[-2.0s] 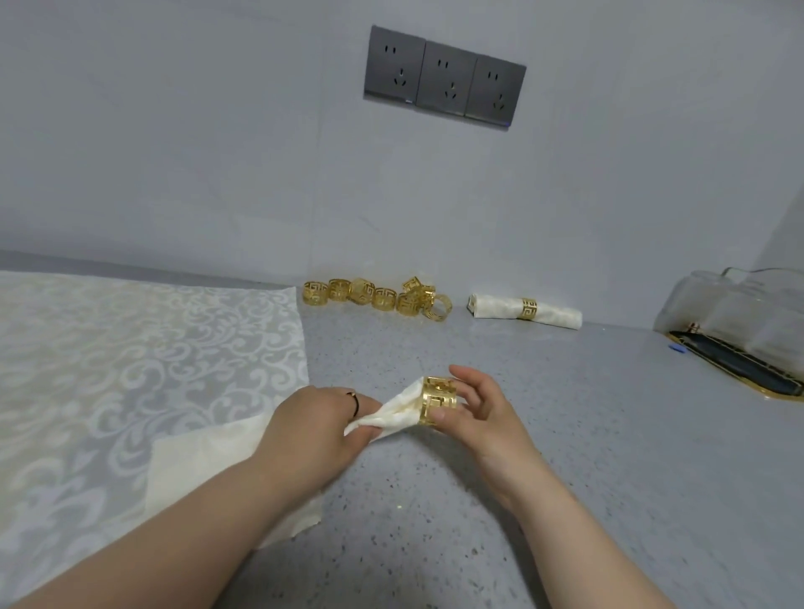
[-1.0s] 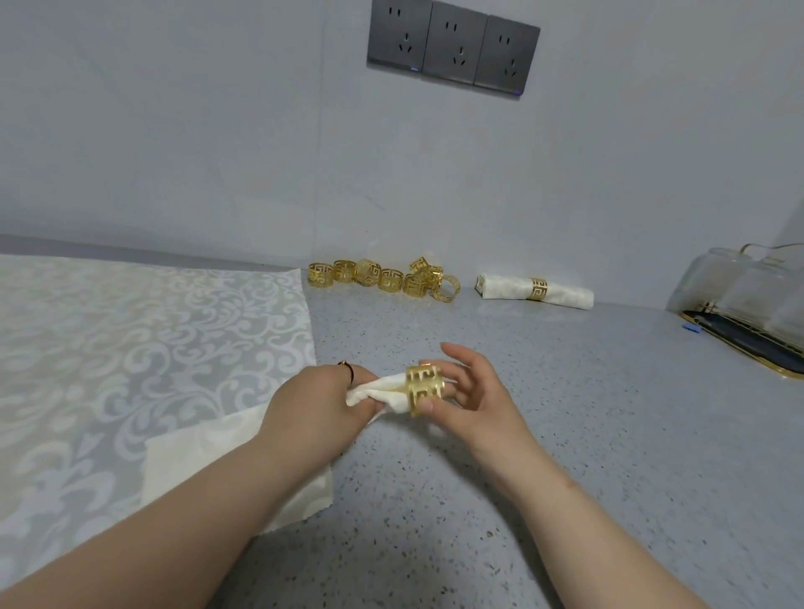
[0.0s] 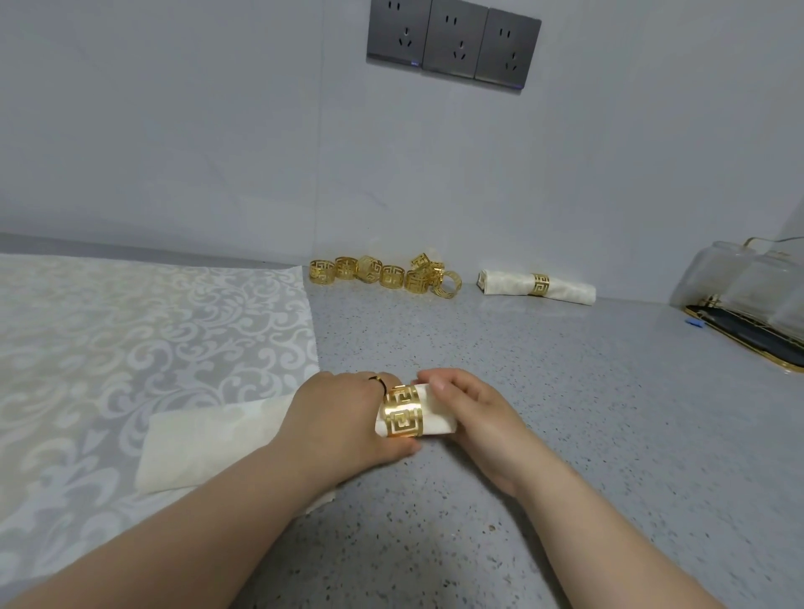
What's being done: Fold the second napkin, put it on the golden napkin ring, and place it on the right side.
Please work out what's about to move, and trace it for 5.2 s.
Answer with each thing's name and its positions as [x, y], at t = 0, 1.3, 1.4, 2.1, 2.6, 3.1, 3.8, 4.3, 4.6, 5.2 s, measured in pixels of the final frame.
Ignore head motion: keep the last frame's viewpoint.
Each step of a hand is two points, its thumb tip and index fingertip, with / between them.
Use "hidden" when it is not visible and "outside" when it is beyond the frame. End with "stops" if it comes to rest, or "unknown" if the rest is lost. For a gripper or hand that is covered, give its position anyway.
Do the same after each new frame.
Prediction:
cream patterned cloth napkin: [299, 433] [356, 401] [359, 404] [393, 413] [394, 401] [388, 417] [394, 412] [398, 411] [403, 416] [472, 372]
golden napkin ring: [403, 411] [351, 402] [355, 404] [388, 413] [418, 404] [417, 416] [413, 410] [401, 411] [405, 414] [475, 370]
left hand: [438, 425]/[426, 369] [374, 422]/[368, 376] [381, 432]/[373, 348] [291, 375]/[232, 402] [285, 357]/[280, 393] [407, 442]/[399, 394] [439, 433]/[423, 358] [424, 421]/[420, 361] [409, 448]/[398, 334] [419, 415]/[379, 322]
right hand: [420, 384]/[409, 381] [462, 378]/[467, 398] [460, 369]/[477, 368] [401, 426]/[399, 355] [380, 415]/[384, 365] [377, 433]/[377, 362] [484, 393]/[482, 377] [504, 382]/[503, 358] [457, 375]/[480, 317] [459, 369]/[450, 345]

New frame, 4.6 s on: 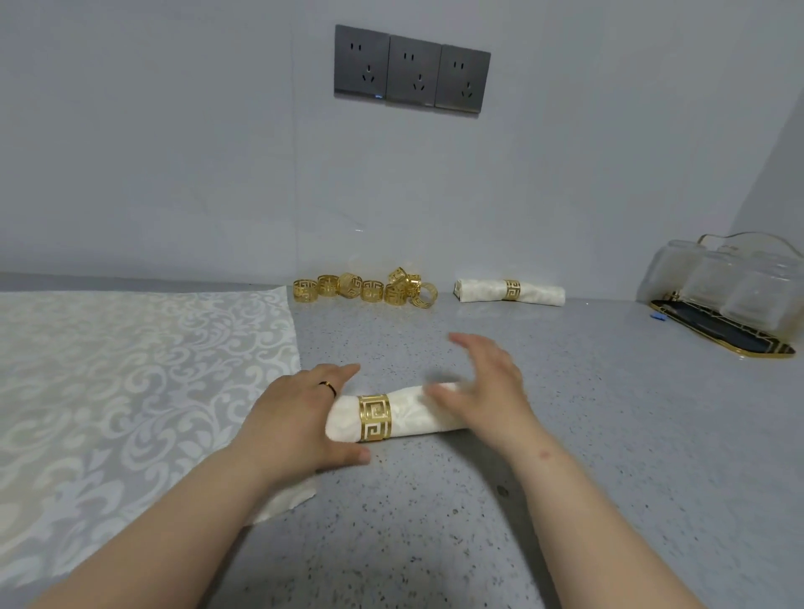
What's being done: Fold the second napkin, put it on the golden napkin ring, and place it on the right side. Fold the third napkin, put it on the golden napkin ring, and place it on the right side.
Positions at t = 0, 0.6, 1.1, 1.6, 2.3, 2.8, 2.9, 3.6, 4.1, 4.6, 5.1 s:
cream patterned cloth napkin: [372, 418] [431, 377] [531, 343] [511, 303] [516, 299] stops
golden napkin ring: [374, 417] [435, 375] [529, 343] [510, 300] [515, 296] [518, 295] [523, 299] stops
cream patterned cloth napkin: [113, 399] [113, 399] [113, 399] [113, 399] [113, 399] [113, 399] [113, 399] [113, 399] outside outside [104, 469]
left hand: [381, 447]/[368, 346] [379, 415]/[351, 336] [458, 374]/[441, 352] [446, 370]/[448, 358] [450, 371]/[451, 362] [442, 376]/[446, 355] [448, 379]/[446, 351] [370, 406]/[373, 391] [271, 502]/[266, 493] [254, 534]/[266, 464] [103, 434]/[123, 432]
right hand: [421, 379]/[441, 326] [425, 374]/[417, 352] [537, 334]/[524, 325] [519, 302]/[509, 291] [525, 300]/[515, 288] [519, 306]/[513, 292] [501, 317]/[492, 305] [427, 396]/[425, 380] [312, 525]/[309, 430] [277, 442]/[272, 435] [452, 369]/[450, 409]

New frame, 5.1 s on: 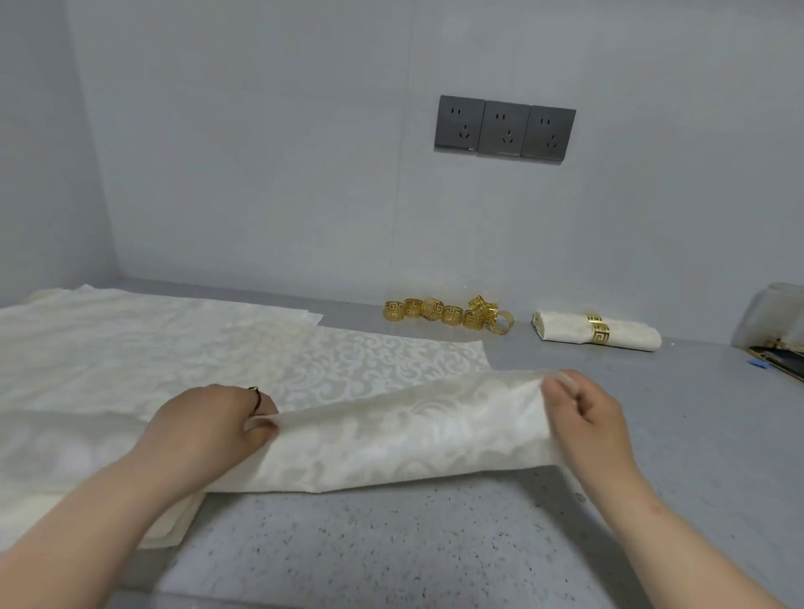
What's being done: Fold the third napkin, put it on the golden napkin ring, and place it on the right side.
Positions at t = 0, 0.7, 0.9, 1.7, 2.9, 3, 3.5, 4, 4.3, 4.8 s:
cream patterned cloth napkin: [308, 408] [417, 431] [445, 463] [443, 459] [429, 446] [424, 445] [447, 424] [452, 426] [452, 441] [450, 461]
left hand: [283, 395]/[291, 397] [378, 438]/[380, 442] [444, 476]/[438, 488] [316, 402]/[278, 382] [303, 348]/[303, 356] [299, 345]/[302, 352] [415, 446]/[416, 407] [355, 420]/[345, 389] [358, 439]/[346, 400] [314, 381]/[300, 366]
right hand: [540, 376]/[540, 406] [629, 447]/[640, 476] [708, 474]/[708, 500] [640, 389]/[639, 409] [571, 365]/[577, 349] [553, 367]/[548, 353] [425, 438]/[412, 410] [553, 430]/[566, 408] [589, 441]/[613, 436] [460, 426]/[479, 408]

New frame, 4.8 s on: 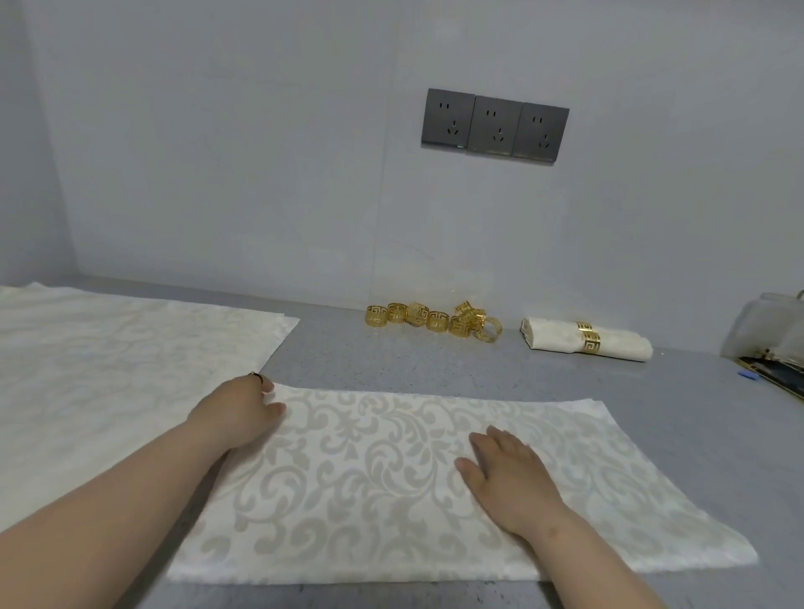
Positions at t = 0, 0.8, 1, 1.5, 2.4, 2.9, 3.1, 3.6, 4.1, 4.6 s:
cream patterned cloth napkin: [433, 480] [429, 478] [432, 477] [458, 471] [451, 489] [425, 506] [472, 528] [503, 520] [507, 514] [422, 469]
left hand: [282, 396]/[268, 378] [263, 374]/[262, 384] [272, 379]/[264, 383] [255, 468]/[190, 473] [178, 433]/[174, 405] [336, 359]/[316, 333] [472, 457]/[456, 453] [372, 552]/[411, 493] [377, 505]/[432, 473] [349, 538]/[372, 448]
right hand: [443, 450]/[465, 426] [470, 468]/[444, 421] [472, 472]/[445, 424] [444, 457]/[462, 426] [432, 501]/[424, 441] [398, 438]/[389, 466] [440, 384]/[409, 422] [548, 446]/[535, 435] [587, 494]/[568, 486] [485, 447]/[475, 436]

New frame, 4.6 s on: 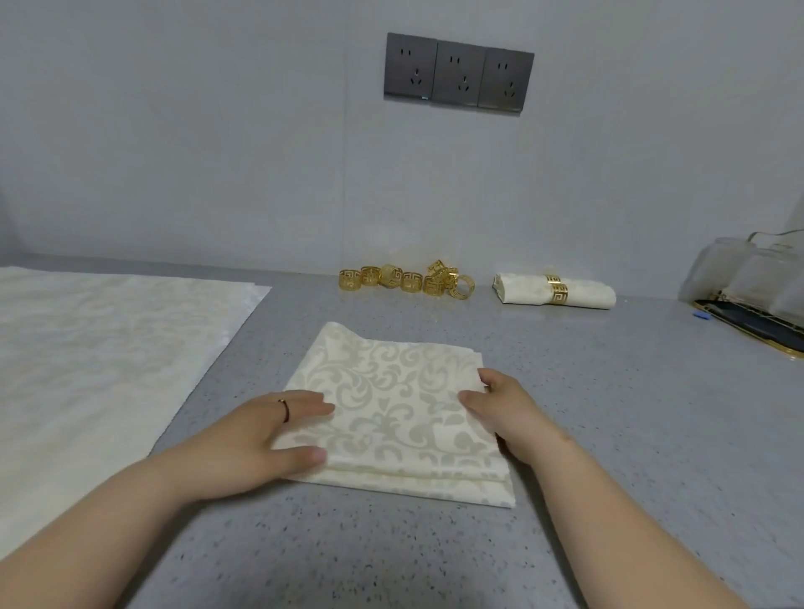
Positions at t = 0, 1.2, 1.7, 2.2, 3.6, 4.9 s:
cream patterned cloth napkin: [396, 414] [396, 414] [391, 415] [391, 420] [378, 436] [362, 429]
left hand: [323, 475]/[346, 398] [319, 456]/[350, 390] [307, 452]/[345, 388] [297, 449]/[346, 387] [377, 499]/[379, 499] [253, 441]/[251, 410]
right hand: [457, 392]/[447, 382] [354, 442]/[367, 403] [433, 386]/[442, 366] [423, 362]/[436, 345] [365, 570]/[369, 479] [470, 425]/[479, 443]

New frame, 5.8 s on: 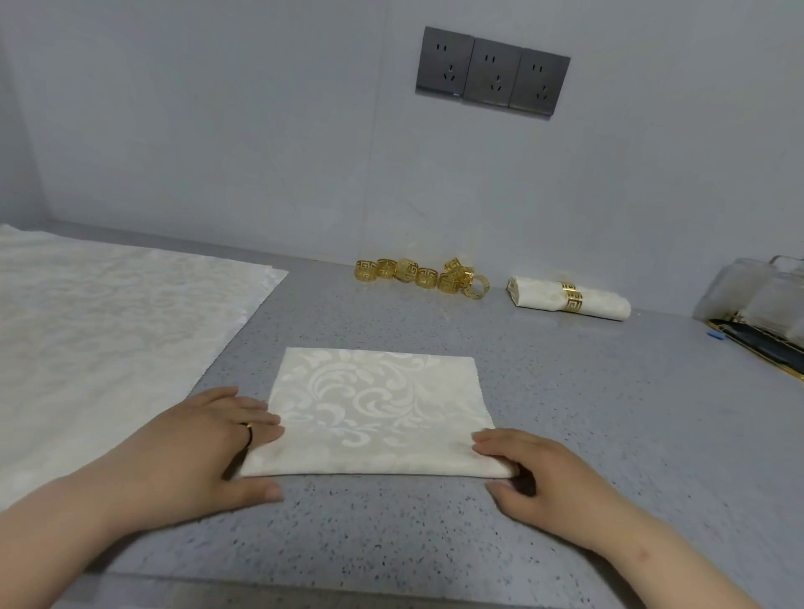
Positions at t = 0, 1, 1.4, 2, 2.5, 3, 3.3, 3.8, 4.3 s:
cream patterned cloth napkin: [377, 412] [377, 391] [377, 386] [380, 382] [379, 404] [377, 389] [372, 391] [363, 392] [359, 395]
left hand: [293, 461]/[272, 457] [289, 379]/[243, 394] [302, 387]/[300, 399] [310, 393]/[316, 364] [291, 379]/[288, 376] [365, 381]/[359, 386] [420, 424]/[404, 429] [422, 405]/[419, 376] [405, 396]/[400, 401]
right hand: [474, 496]/[455, 435] [458, 390]/[461, 384] [453, 404]/[440, 389] [460, 399]/[442, 383] [477, 391]/[470, 376] [460, 372]/[470, 383] [451, 376]/[456, 385] [447, 412]/[439, 417] [444, 387]/[438, 364]

